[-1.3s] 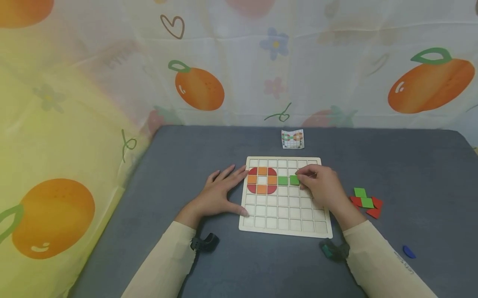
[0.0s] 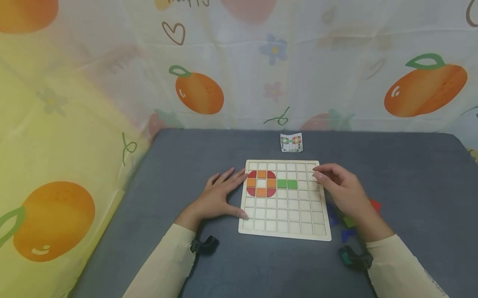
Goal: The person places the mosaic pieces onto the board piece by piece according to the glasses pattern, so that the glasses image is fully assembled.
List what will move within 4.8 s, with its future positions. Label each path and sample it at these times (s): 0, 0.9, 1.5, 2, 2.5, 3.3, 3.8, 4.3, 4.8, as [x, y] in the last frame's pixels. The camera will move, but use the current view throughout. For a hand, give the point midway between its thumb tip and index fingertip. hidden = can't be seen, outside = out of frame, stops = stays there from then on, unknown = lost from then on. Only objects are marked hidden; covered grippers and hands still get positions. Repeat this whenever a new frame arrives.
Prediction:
red quarter-circle tile: [354, 203] [354, 203] [348, 196] [349, 192] [348, 184] [298, 178] [301, 173] [292, 175] [292, 176]
right hand: [309, 172] [349, 184] [342, 199] [339, 192] [339, 181] [296, 176] [297, 172] [288, 171] [288, 170]

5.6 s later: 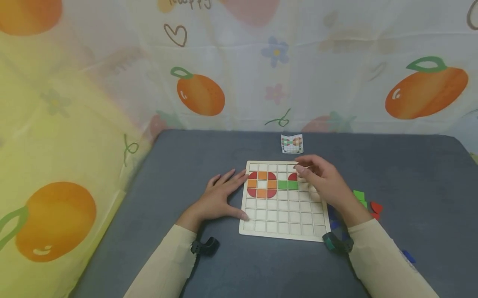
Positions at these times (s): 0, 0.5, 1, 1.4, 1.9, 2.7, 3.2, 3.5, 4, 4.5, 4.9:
red quarter-circle tile: [376, 207] [376, 207] [376, 207] [376, 207] [376, 207] [374, 195] [328, 190] [302, 193] [293, 194] stops
right hand: [291, 165] [318, 169] [352, 173] [370, 177] [363, 195] [362, 195] [320, 190] [297, 192] [289, 194] [291, 191] [312, 179]

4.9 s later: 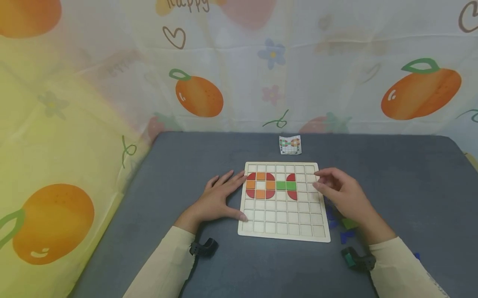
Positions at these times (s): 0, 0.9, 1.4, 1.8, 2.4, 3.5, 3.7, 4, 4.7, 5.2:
green square tile: [356, 195] [356, 195] [356, 195] [356, 194] [347, 179] [301, 177] stops
right hand: [310, 179] [357, 180] [349, 188] [345, 194] [341, 178] [298, 171] [299, 171] [301, 169] [338, 170] [362, 177]

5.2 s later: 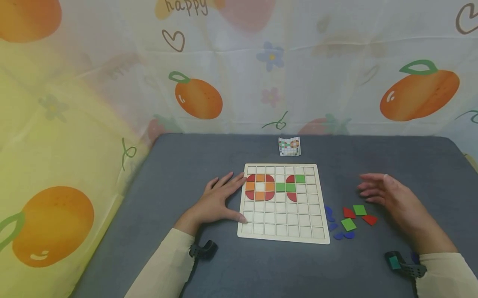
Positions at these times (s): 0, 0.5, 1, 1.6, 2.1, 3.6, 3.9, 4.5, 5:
green square tile: [359, 210] [359, 210] [361, 203] [335, 194] [309, 195] [302, 198] stops
red quarter-circle tile: [349, 213] [349, 213] [349, 213] [349, 213] [349, 213] [349, 213] [349, 212] [349, 210] [338, 190]
right hand: [361, 178] [348, 202] [349, 202] [331, 191] [306, 192] [325, 191] [324, 200] [339, 211] [328, 191]

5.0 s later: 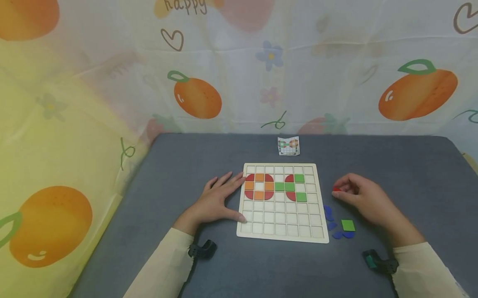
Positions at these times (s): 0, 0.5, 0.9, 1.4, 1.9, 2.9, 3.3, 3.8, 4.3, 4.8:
red quarter-circle tile: [337, 190] [313, 180] [311, 179] stops
right hand: [327, 191] [310, 178] [306, 176] [305, 177] [306, 178] [311, 173] [326, 175] [350, 186] [337, 221] [340, 224]

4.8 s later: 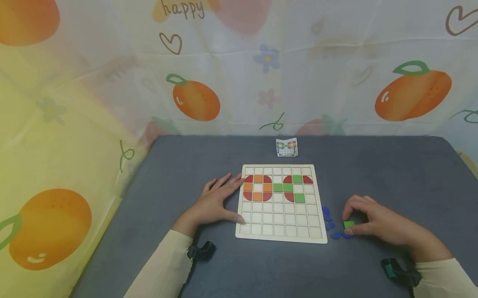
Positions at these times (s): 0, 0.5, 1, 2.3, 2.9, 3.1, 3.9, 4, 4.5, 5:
green square tile: [349, 225] [347, 222] [344, 212] [308, 188] stops
red quarter-circle tile: [375, 221] [375, 221] [375, 221] [375, 221] [375, 221] [375, 221] [375, 221] [375, 221] [373, 221] [356, 202]
right hand: [338, 224] [335, 216] [333, 212] [307, 184] [312, 181] [320, 181] [355, 205] [357, 211] [361, 220] [344, 202]

